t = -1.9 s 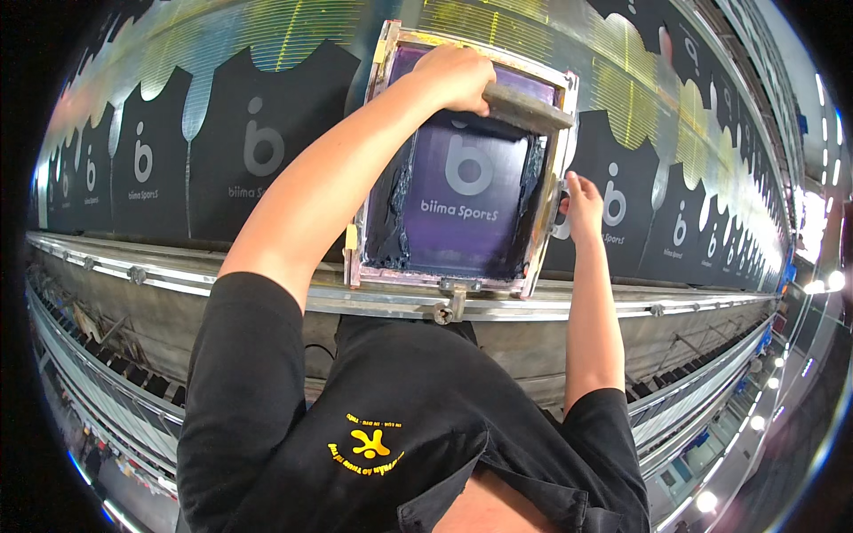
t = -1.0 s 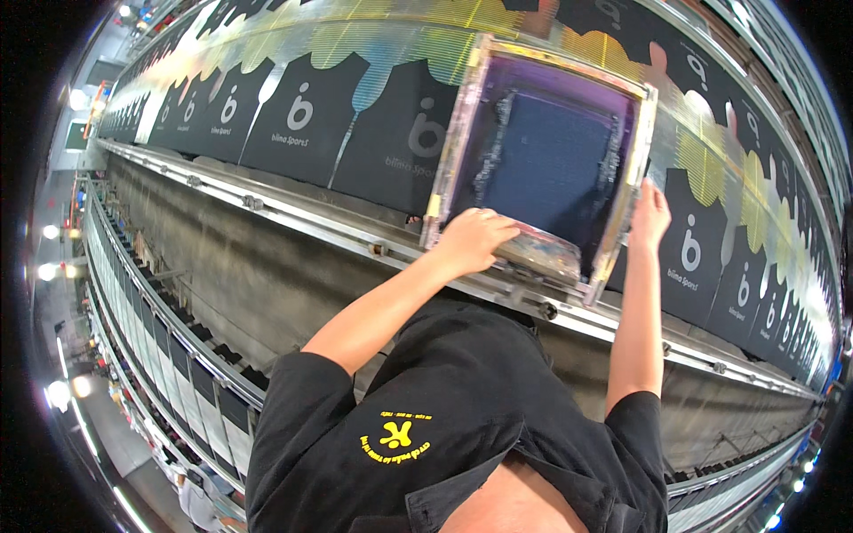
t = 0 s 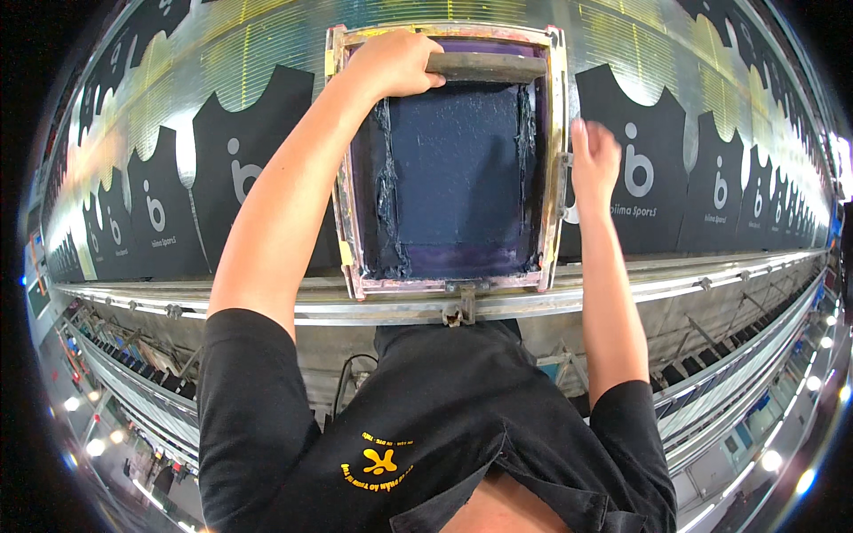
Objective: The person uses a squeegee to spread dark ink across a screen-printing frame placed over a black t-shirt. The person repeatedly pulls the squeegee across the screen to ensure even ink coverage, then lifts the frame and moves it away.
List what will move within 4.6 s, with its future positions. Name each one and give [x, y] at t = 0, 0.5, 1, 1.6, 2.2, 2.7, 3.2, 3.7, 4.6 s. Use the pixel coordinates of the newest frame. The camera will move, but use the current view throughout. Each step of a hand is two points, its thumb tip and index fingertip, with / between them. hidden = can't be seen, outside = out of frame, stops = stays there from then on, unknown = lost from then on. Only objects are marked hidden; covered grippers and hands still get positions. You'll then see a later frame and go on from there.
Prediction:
ink-stained squeegee: [473, 67] [454, 136] [456, 257] [460, 250] [465, 279] [451, 84] [453, 116] [446, 224] [462, 65]
left hand: [439, 79]/[437, 58] [435, 152]/[417, 140] [422, 270]/[424, 241] [423, 275]/[424, 241] [436, 295]/[421, 280] [431, 102]/[409, 86] [432, 142]/[402, 121] [432, 237]/[408, 222] [427, 80]/[421, 62]
right hand: [570, 126]/[586, 128] [471, 148]/[495, 134] [483, 284]/[499, 255] [567, 331]/[575, 319] [508, 292]/[510, 273] [483, 96]/[499, 77] [478, 133]/[501, 114] [469, 235]/[492, 223] [566, 142]/[569, 143]

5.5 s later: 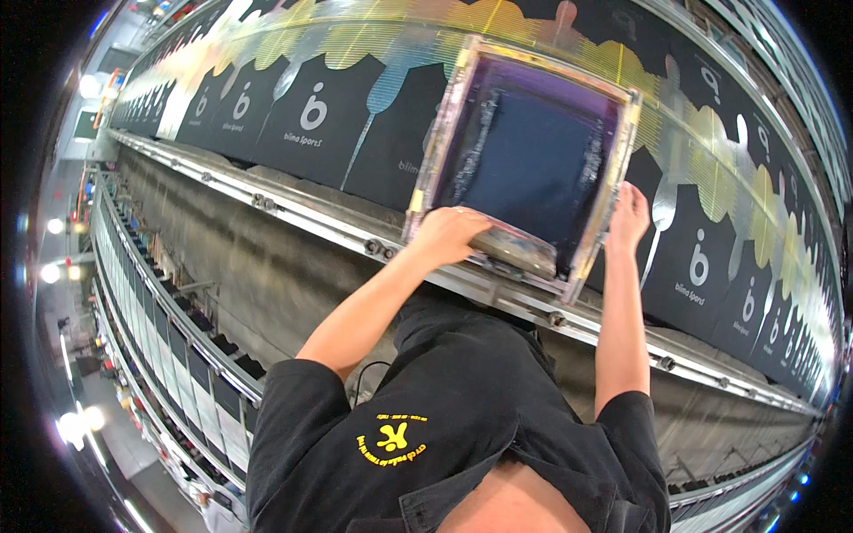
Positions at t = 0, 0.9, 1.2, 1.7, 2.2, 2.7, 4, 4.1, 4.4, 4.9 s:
screen-printing frame with purple mesh: [528, 167] [441, 150] [441, 150] [441, 150] [441, 150] [441, 150] [441, 150] [441, 150] [458, 162] [452, 150]
ink-stained squeegee: [501, 247] [470, 87] [466, 85] [410, 212] [448, 112] [417, 190] [427, 187] [430, 177] [469, 85] [415, 186]
left hand: [469, 247]/[488, 221] [444, 89]/[441, 80] [447, 90]/[437, 81] [378, 215]/[393, 194] [426, 123]/[416, 109] [392, 190]/[392, 181] [410, 193]/[405, 178] [410, 182]/[407, 167] [446, 93]/[444, 80] [396, 191]/[402, 171]
right hand: [625, 184]/[624, 185] [531, 150]/[554, 154] [472, 97]/[495, 94] [428, 236]/[434, 218] [463, 124]/[483, 115] [441, 210]/[447, 193] [475, 178]/[493, 187] [495, 168]/[508, 177] [547, 174]/[551, 182] [545, 143]/[549, 153]

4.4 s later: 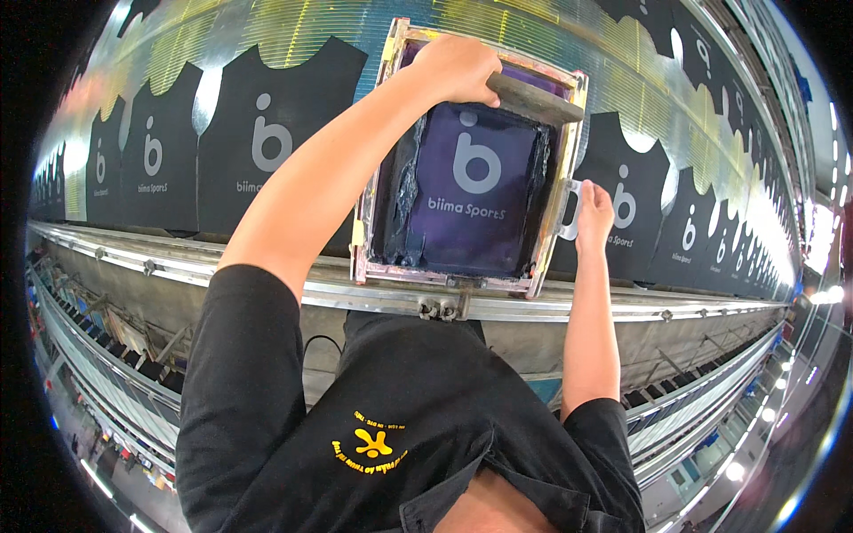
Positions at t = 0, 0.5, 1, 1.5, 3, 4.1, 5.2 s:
screen-printing frame with purple mesh: [472, 163] [475, 159] [376, 139] [301, 151] [262, 152] stops
ink-stained squeegee: [517, 96] [469, 231] [363, 236] [264, 212] [276, 183] [282, 130] [275, 217]
left hand: [489, 107]/[477, 83] [444, 238]/[449, 216] [346, 249]/[339, 225] [251, 227]/[246, 200] [261, 187]/[248, 178] [266, 141]/[255, 131] [261, 232]/[247, 213]
right hand: [582, 181]/[580, 183] [594, 162]/[589, 164] [510, 138]/[509, 136] [394, 134]/[407, 131] [291, 193]/[302, 176] [298, 144]/[314, 126] [284, 232]/[311, 213]

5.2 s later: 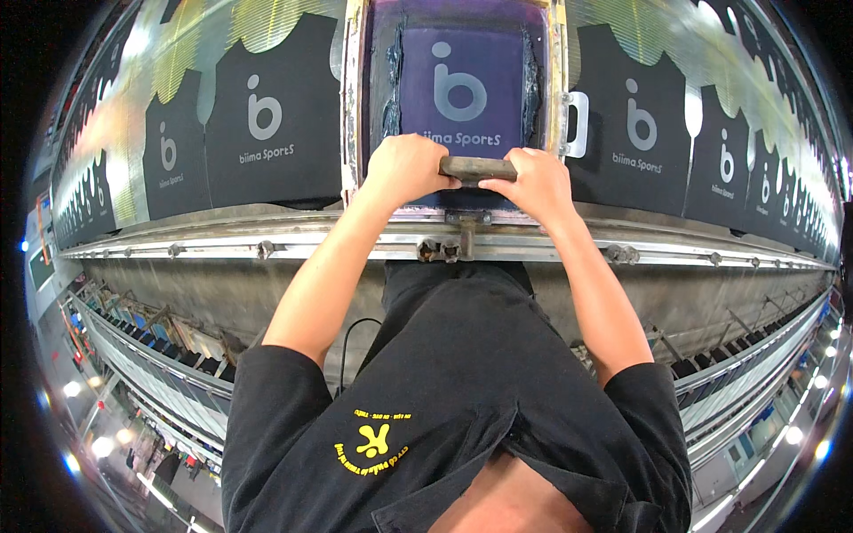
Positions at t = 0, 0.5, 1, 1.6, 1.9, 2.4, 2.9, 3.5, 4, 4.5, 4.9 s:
screen-printing frame with purple mesh: [456, 97] [456, 97] [461, 97] [345, 95] [283, 114] [277, 119] [279, 118] [264, 120] stops
ink-stained squeegee: [471, 169] [484, 55] [470, 112] [361, 184] [213, 158] [223, 152] [269, 56] [268, 77] [270, 209] [259, 60] [264, 141]
left hand: [454, 186]/[431, 166] [458, 73]/[450, 52] [443, 129]/[443, 106] [336, 208]/[331, 184] [215, 185]/[212, 185] [230, 173]/[221, 183] [248, 77]/[247, 66] [256, 95]/[242, 88] [247, 233]/[246, 210] [243, 83]/[234, 77] [246, 151]/[237, 146]
right hand: [484, 185]/[511, 166] [593, 97]/[596, 104] [587, 78]/[585, 86] [484, 69]/[486, 68] [384, 80]/[393, 77] [361, 86]/[379, 76] [359, 92]/[379, 85] [280, 86]/[299, 68] [298, 233]/[285, 211] [279, 69]/[294, 51] [292, 148]/[290, 127]

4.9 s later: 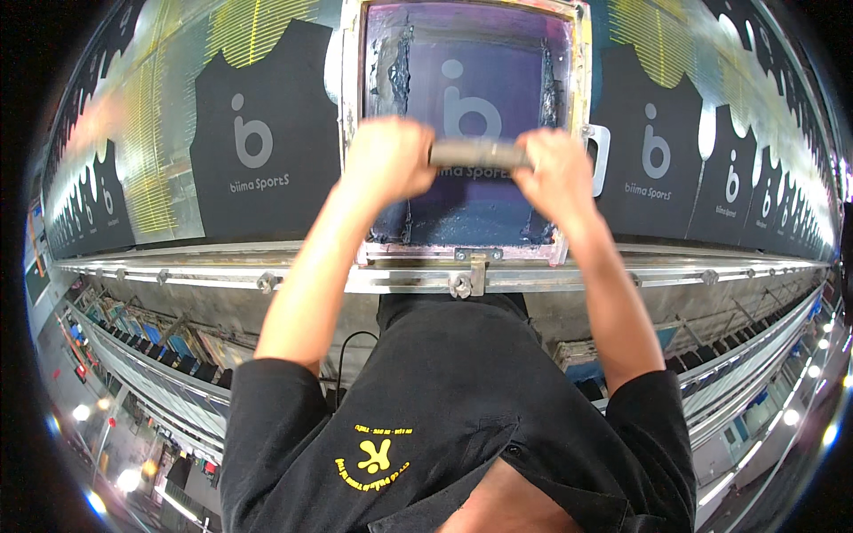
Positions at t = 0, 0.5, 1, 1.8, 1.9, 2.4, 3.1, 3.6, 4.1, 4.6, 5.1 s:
screen-printing frame with purple mesh: [467, 127] [467, 127] [467, 127] [471, 121] [469, 118] [459, 133] [251, 144] [267, 136] [238, 149] stops
ink-stained squeegee: [473, 155] [484, 25] [457, 205] [481, 29] [483, 34] [459, 234] [258, 241] [247, 66] [252, 86] [265, 246] [235, 68]
left hand: [438, 161]/[417, 150] [449, 53]/[420, 37] [437, 221]/[409, 203] [445, 48]/[436, 23] [442, 52]/[444, 26] [419, 252]/[438, 223] [237, 254]/[242, 226] [227, 89]/[225, 76] [236, 109]/[227, 99] [240, 265]/[240, 237] [218, 99]/[214, 87]
right hand: [513, 172]/[522, 149] [509, 55]/[533, 41] [480, 222]/[507, 202] [599, 125]/[599, 126] [597, 121]/[594, 122] [617, 89]/[612, 91] [370, 106]/[383, 97] [361, 104]/[383, 97] [265, 99]/[289, 78] [300, 269]/[282, 247] [252, 80]/[272, 56]

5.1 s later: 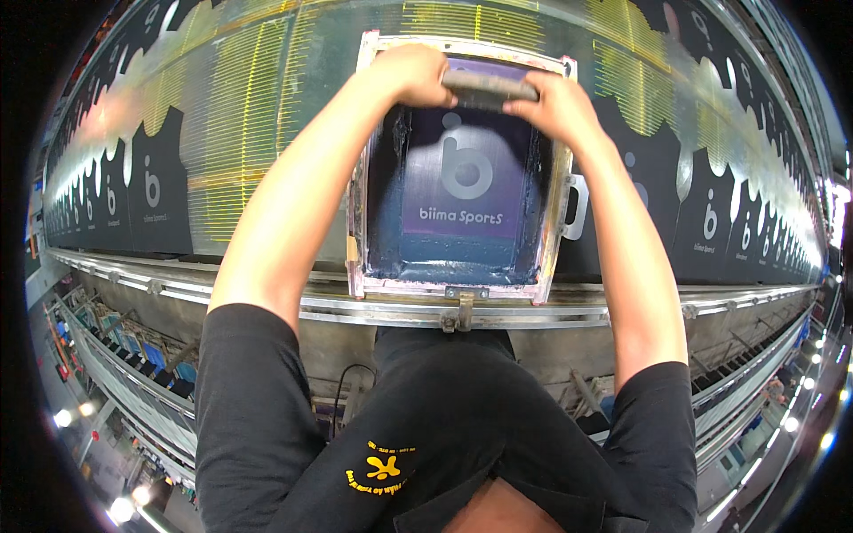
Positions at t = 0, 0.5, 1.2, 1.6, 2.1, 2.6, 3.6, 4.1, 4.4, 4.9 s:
screen-printing frame with purple mesh: [462, 169] [462, 169] [462, 169] [462, 169] [462, 169] [462, 171] [227, 197] [195, 169] [212, 162] [208, 161]
ink-stained squeegee: [480, 88] [461, 244] [466, 213] [471, 225] [488, 183] [487, 93] [278, 251] [194, 238] [185, 197] [164, 142]
left hand: [448, 110]/[430, 92] [427, 248]/[417, 235] [432, 222]/[422, 208] [458, 248]/[429, 224] [467, 199]/[443, 164] [456, 114]/[453, 92] [267, 261]/[272, 237] [182, 251]/[185, 230] [177, 218]/[175, 205] [164, 158]/[163, 161]
right hand: [505, 112]/[525, 99] [490, 252]/[501, 236] [488, 226]/[509, 212] [486, 247]/[517, 231] [587, 179]/[587, 186] [590, 163]/[588, 164] [379, 112]/[399, 99] [251, 148]/[263, 138] [263, 147]/[276, 138] [259, 150]/[274, 142]

